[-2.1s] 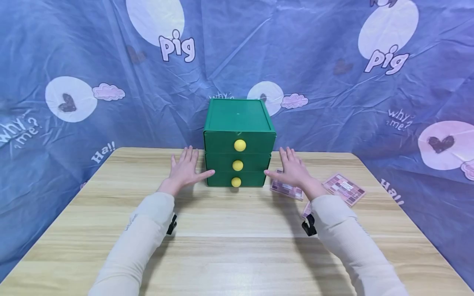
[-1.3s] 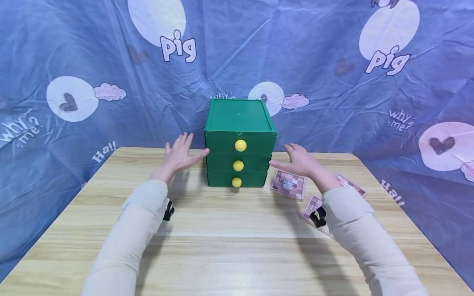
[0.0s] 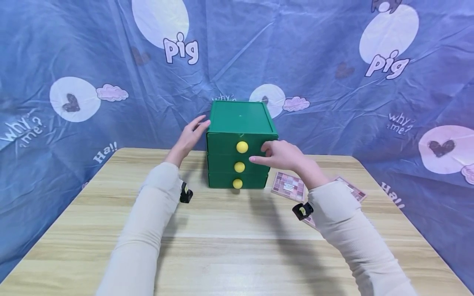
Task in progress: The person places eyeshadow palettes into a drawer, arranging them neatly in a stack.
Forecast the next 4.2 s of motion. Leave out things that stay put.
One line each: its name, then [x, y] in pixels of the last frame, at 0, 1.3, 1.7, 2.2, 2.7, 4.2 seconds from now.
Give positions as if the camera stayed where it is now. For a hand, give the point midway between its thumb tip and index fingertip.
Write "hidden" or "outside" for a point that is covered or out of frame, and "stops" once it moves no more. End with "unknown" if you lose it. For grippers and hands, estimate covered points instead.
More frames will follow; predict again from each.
green drawer with yellow knob: [242, 144] [242, 144] [242, 144] [241, 144] [242, 145] [243, 157]
right hand: [261, 157] [243, 153] [243, 149] [242, 147] [242, 148] [244, 163]

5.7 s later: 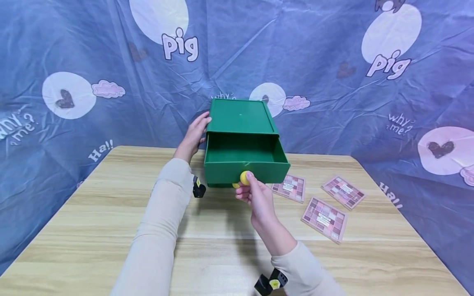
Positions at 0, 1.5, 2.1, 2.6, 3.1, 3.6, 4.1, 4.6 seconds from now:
right hand: [247, 179] [247, 188] [248, 189] [248, 190] [248, 203] [274, 216] [306, 213] [321, 214]

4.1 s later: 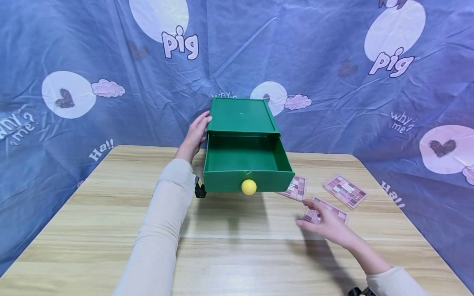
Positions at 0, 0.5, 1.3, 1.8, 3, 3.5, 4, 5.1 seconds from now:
pink eyeshadow palette: [326, 214] [326, 214] [326, 214] [326, 219] [325, 217] [324, 217] [323, 217] [322, 199]
right hand: [306, 213] [321, 213] [335, 222] [337, 226] [340, 225] [339, 226] [338, 224] [340, 207]

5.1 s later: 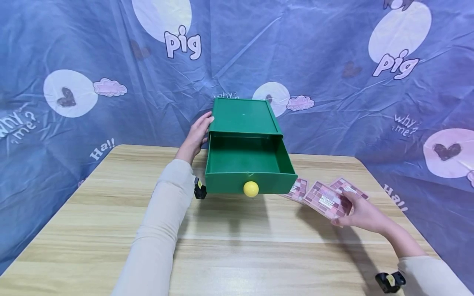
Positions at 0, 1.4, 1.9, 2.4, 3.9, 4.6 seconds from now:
pink eyeshadow palette: [326, 201] [330, 169] [328, 159] [317, 150] [260, 148] [245, 153]
right hand: [343, 210] [347, 177] [348, 164] [337, 155] [277, 150] [260, 154]

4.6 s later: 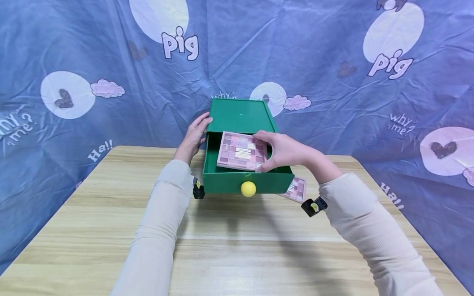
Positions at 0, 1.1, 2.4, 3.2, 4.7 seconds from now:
pink eyeshadow palette: [242, 153] [230, 162] [228, 165] stops
right hand: [258, 154] [246, 162] [242, 166] [240, 167] [270, 139]

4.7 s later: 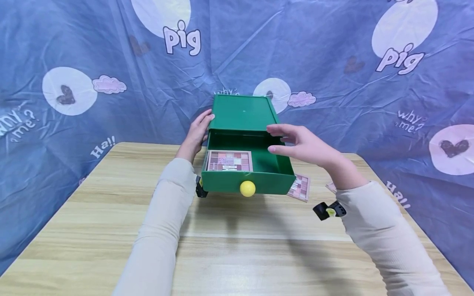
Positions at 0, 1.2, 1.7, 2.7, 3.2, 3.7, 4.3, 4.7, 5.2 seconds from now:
right hand: [274, 138] [308, 156] [306, 172] [305, 184] [304, 188] [305, 194] [310, 190] [313, 188] [316, 184]

